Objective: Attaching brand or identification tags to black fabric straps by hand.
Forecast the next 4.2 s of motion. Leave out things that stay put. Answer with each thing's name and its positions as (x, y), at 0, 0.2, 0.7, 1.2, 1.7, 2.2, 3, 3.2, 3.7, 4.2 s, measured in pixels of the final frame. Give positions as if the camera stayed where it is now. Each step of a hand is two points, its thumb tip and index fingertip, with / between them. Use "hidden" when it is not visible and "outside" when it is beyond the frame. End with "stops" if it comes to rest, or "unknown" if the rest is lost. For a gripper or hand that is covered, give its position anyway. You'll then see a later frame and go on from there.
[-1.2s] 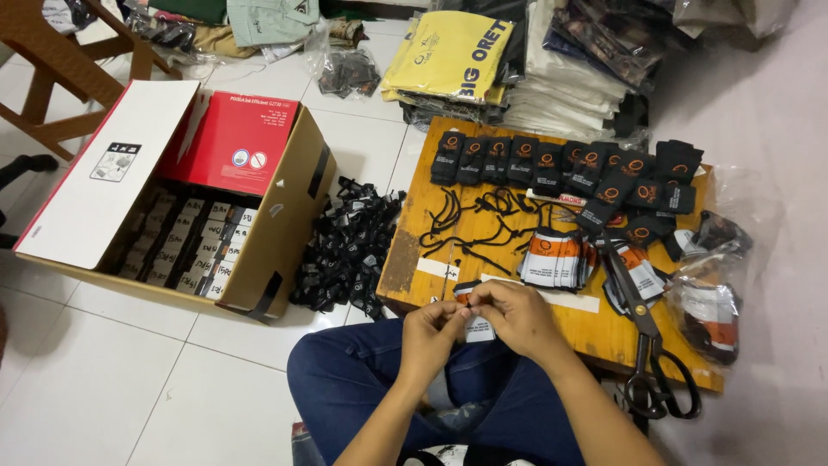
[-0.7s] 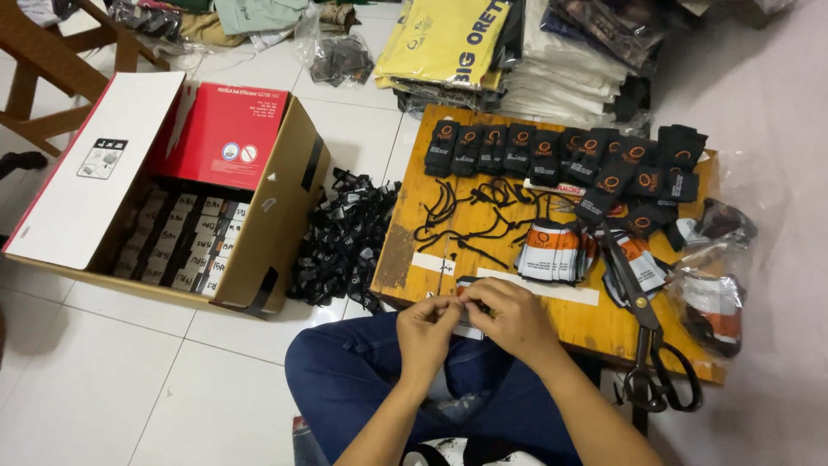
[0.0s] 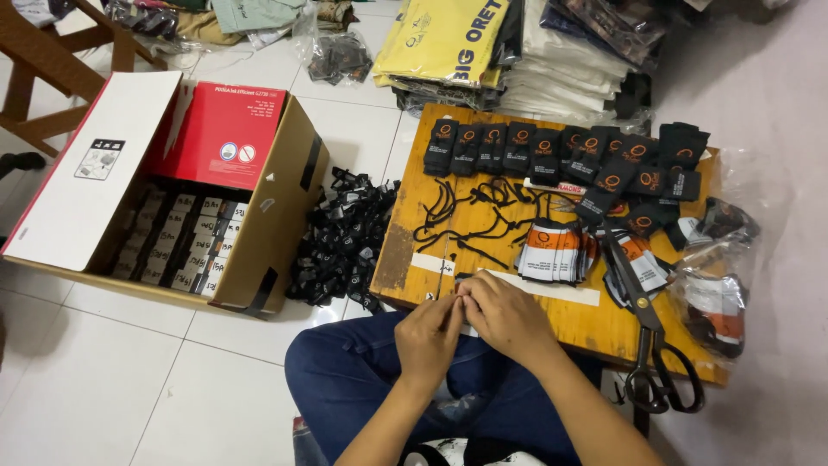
right hand: (464, 301)/(464, 296) (465, 299)/(466, 299) (463, 302)/(463, 302) (469, 300)/(467, 299) (469, 297)/(473, 305) (469, 301)/(469, 302) (465, 296)/(464, 297) (469, 296)/(472, 303) (471, 294)/(476, 306) (472, 297)/(480, 304)

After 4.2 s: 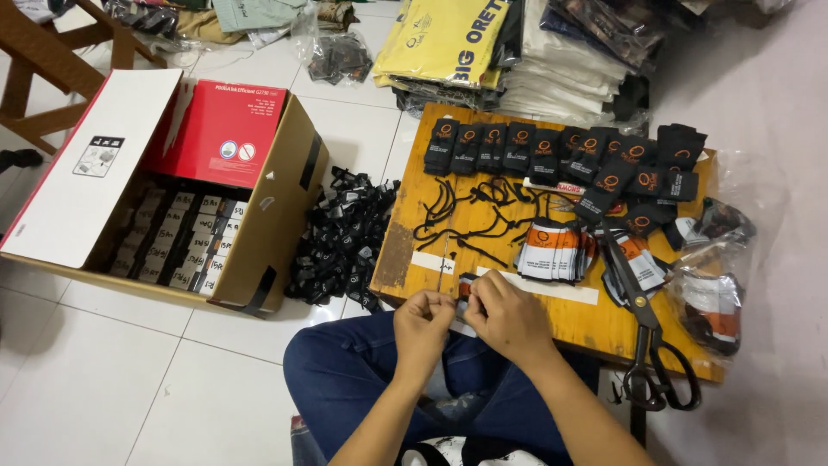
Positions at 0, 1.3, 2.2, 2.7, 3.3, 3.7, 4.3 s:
orange-and-white label with black fabric tag: (466, 304) (486, 296) (494, 282) (483, 288) (479, 292) (480, 295) (476, 298)
left hand: (453, 306)/(455, 304) (477, 310)/(476, 283) (487, 288)/(471, 272) (473, 279)/(465, 268) (476, 280)/(469, 260) (477, 285)/(473, 265) (475, 291)/(470, 273)
right hand: (472, 296)/(480, 303) (486, 285)/(484, 290) (495, 279)/(495, 272) (488, 282)/(488, 263) (487, 285)/(482, 268) (478, 290)/(479, 272) (480, 298)/(481, 287)

